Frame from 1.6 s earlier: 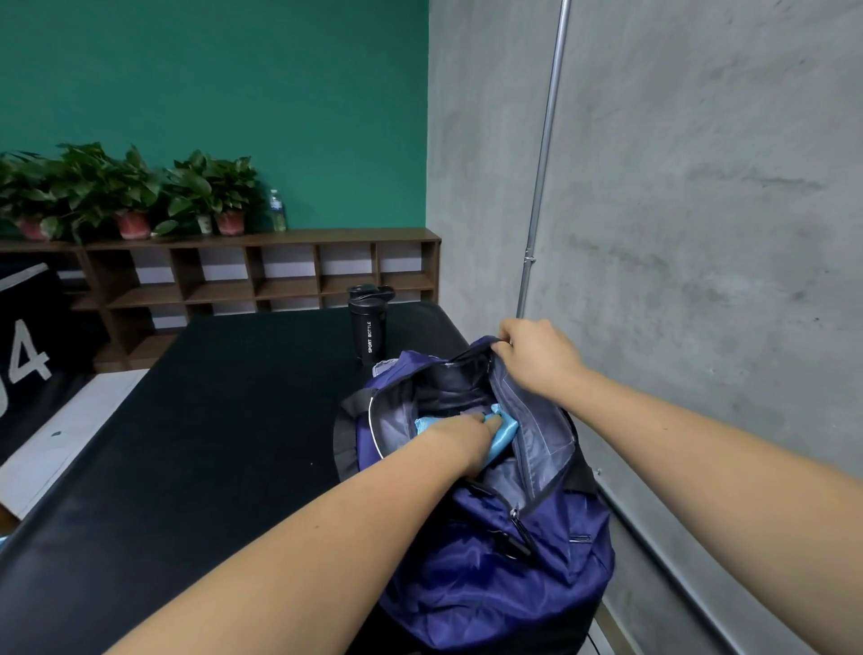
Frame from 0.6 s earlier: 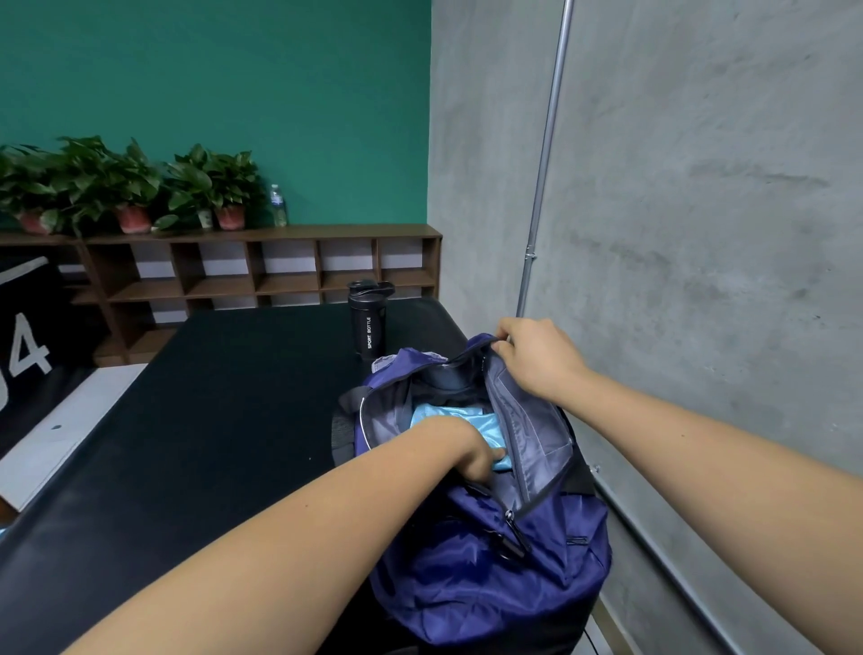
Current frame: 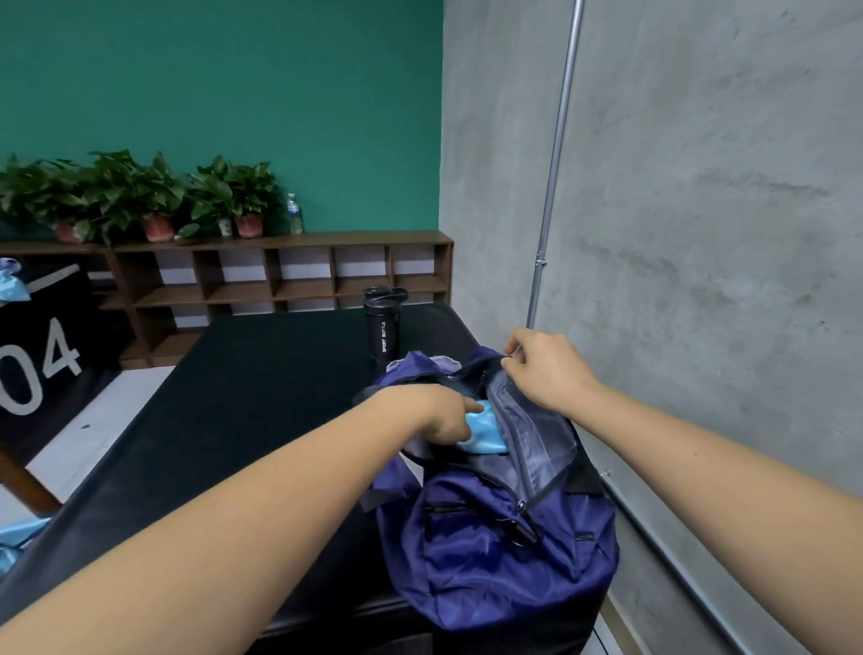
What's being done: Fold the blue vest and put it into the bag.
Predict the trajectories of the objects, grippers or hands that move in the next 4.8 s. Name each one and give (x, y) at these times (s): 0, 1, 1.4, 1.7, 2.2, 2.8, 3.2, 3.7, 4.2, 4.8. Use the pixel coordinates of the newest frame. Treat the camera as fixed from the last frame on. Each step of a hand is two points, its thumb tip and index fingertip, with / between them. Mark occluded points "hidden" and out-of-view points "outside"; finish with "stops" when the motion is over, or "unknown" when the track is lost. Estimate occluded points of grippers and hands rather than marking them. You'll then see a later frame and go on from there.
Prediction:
folded light blue vest: (480, 427) (459, 414) stops
purple duffel bag: (492, 493) (474, 420) stops
left hand: (469, 427)/(482, 400) outside outside outside outside outside outside outside outside outside
right hand: (510, 361)/(510, 361) (170, 583)/(173, 562) (81, 635)/(90, 610) (77, 633)/(83, 607) (90, 584)/(93, 578) (88, 549)/(97, 545) (85, 552)/(98, 544) (85, 554)/(97, 546) (90, 564)/(100, 550) outside

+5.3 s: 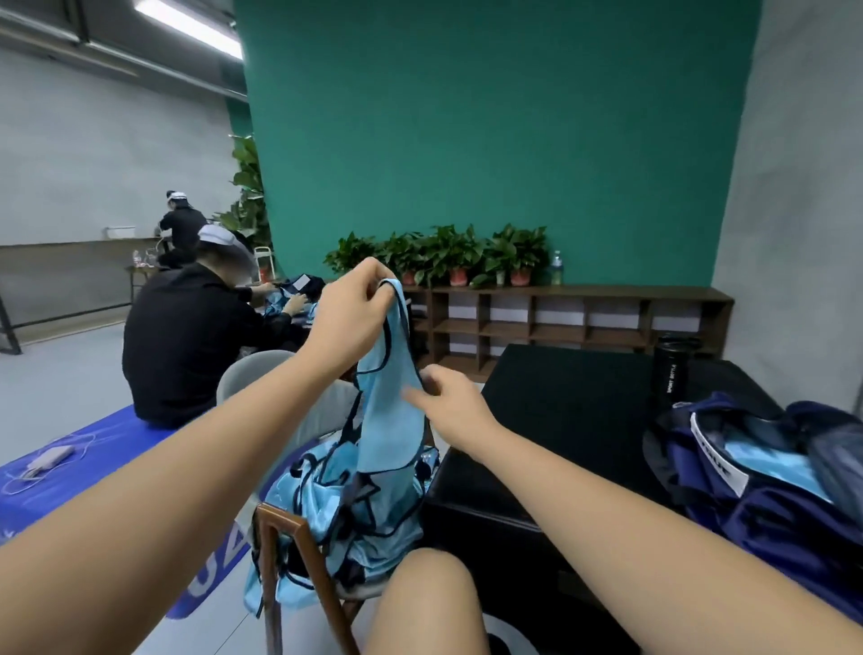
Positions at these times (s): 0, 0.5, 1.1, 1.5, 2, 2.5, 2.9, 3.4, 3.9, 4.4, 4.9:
light blue vest with black trim: (387, 425) (478, 395) (514, 372) (550, 468) (540, 531) (580, 550) (629, 525) (648, 541) (581, 596) (594, 600) (621, 611)
left hand: (387, 285)/(390, 293) (425, 295)/(433, 268) (381, 213)/(390, 223) (477, 241)/(480, 258) (585, 272)/(590, 282) (501, 485)/(495, 479) (505, 581)/(484, 586) (514, 536)/(517, 548) (564, 416)/(566, 429) (575, 377)/(581, 390) (576, 439)/(576, 440)
right hand: (404, 386)/(418, 393) (584, 236)/(581, 253) (741, 128)/(736, 152) (716, 264)/(707, 262) (528, 406)/(551, 413) (612, 342)/(638, 358) (688, 314)/(719, 326) (701, 340)/(717, 359) (584, 449)/(597, 471) (595, 402)/(615, 424) (648, 340)/(652, 351)

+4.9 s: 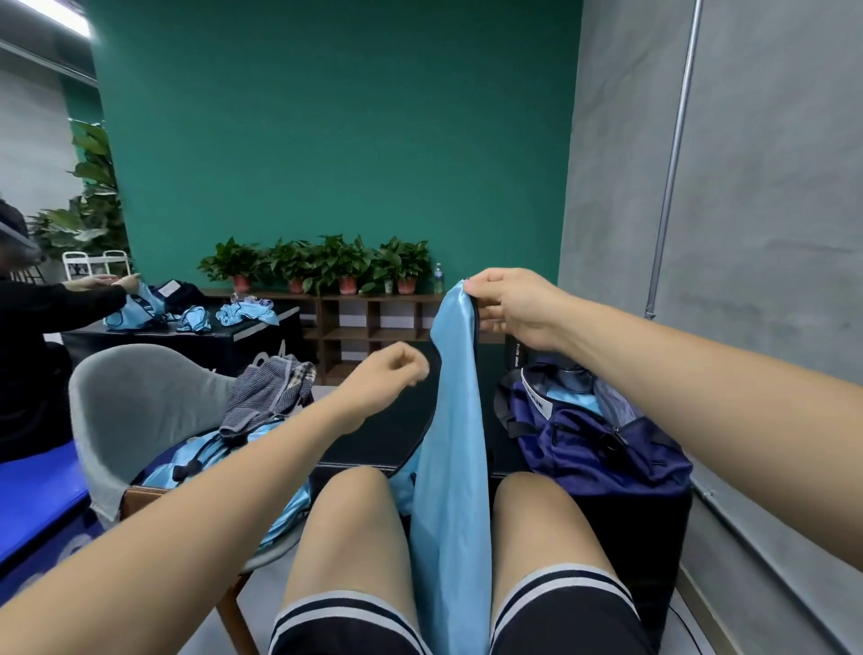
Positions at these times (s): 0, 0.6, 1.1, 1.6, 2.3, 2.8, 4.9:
light blue vest with black trim: (452, 479) (478, 466) (471, 471) (454, 454) (424, 436) (418, 426) (402, 462)
left hand: (423, 369)/(424, 372) (436, 505)/(423, 514) (414, 509)/(408, 514) (327, 404)/(332, 410) (304, 331)/(308, 350) (334, 310)/(336, 312) (361, 385)/(357, 388)
right hand: (463, 288)/(464, 294) (497, 244)/(500, 247) (489, 253)/(494, 256) (502, 248)/(506, 253) (512, 266)/(509, 268) (503, 294)/(496, 299) (471, 389)/(474, 385)

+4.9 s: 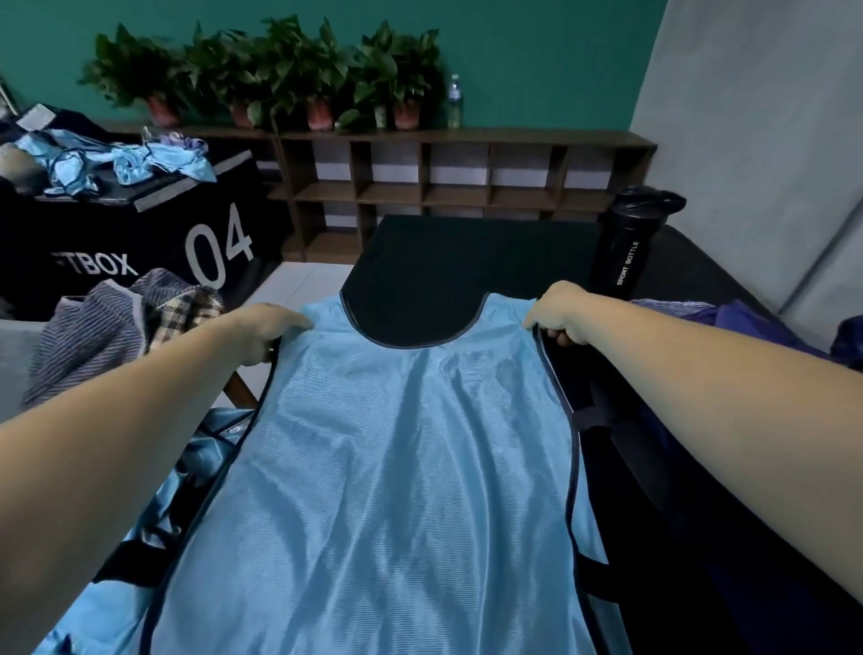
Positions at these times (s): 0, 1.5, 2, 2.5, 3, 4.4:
light blue vest with black trim: (398, 486) (422, 530) (424, 535) (419, 531) (429, 522) (421, 578)
left hand: (314, 327)/(308, 333) (265, 562)/(246, 565) (202, 650)/outside (149, 631)/(109, 649) outside outside
right hand: (531, 332)/(538, 327) (558, 555)/(569, 560) (640, 643)/(673, 631) (638, 638)/(673, 647) (638, 630)/(653, 643) outside/(674, 644)

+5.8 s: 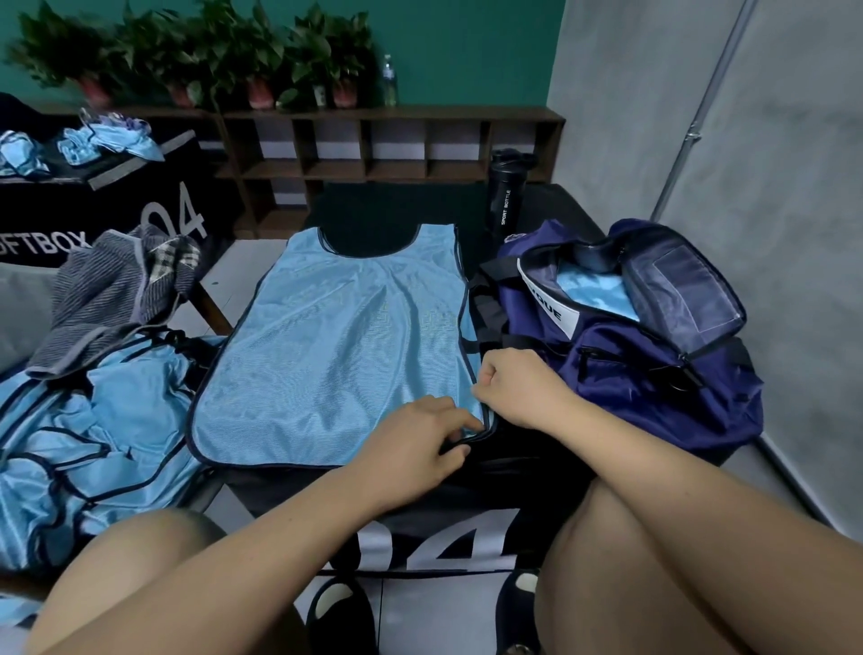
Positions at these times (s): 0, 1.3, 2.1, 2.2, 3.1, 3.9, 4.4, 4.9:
light blue vest with black trim: (353, 348) (352, 342) (364, 355) (367, 358) (364, 354) (350, 350) (350, 384) (354, 384)
left hand: (469, 445)/(481, 426) (466, 417)/(474, 399) (318, 250)/(321, 253) (310, 253)/(314, 253) (309, 233)/(307, 229) (251, 233)/(237, 238) (239, 380)/(226, 382) (220, 454)/(225, 449)
right hand: (480, 391)/(490, 396) (458, 336)/(465, 331) (438, 237)/(446, 239) (438, 236)/(445, 235) (438, 229)/(440, 223) (438, 228)/(443, 224) (466, 365)/(461, 362) (479, 439)/(463, 434)

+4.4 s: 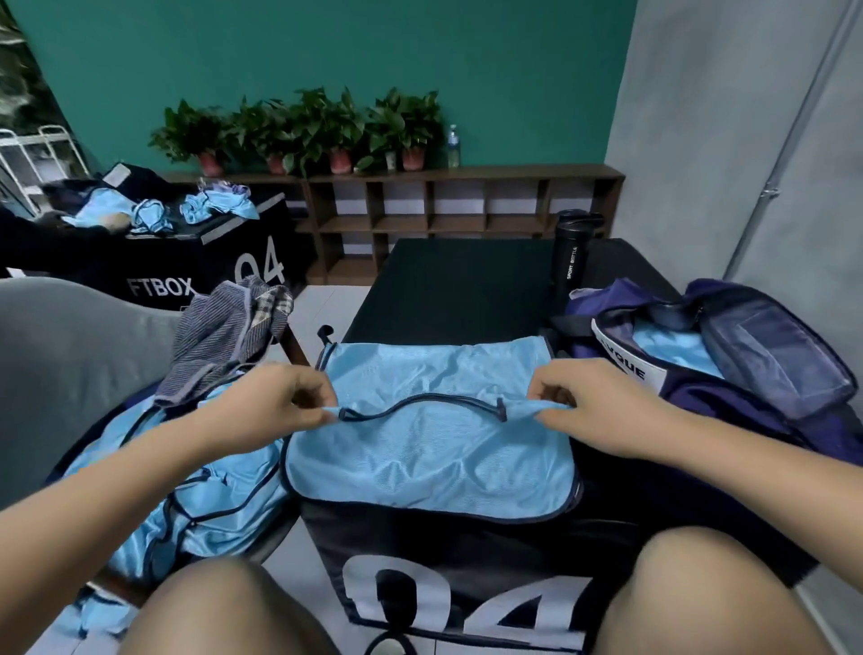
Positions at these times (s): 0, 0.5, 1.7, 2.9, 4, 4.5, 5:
light blue vest with black trim: (434, 429) (435, 430) (428, 428) (442, 398) (445, 397) (451, 376) (465, 440)
left hand: (335, 420)/(325, 420) (311, 488)/(317, 483) (317, 396)/(306, 398) (426, 352)/(431, 344) (439, 514)/(449, 466) (405, 442)/(402, 426) (395, 407)/(395, 401)
right hand: (545, 419)/(541, 416) (558, 495)/(541, 488) (560, 445)/(543, 443) (505, 470)/(499, 442) (529, 487)/(539, 467) (555, 437)/(554, 425) (549, 403)/(538, 388)

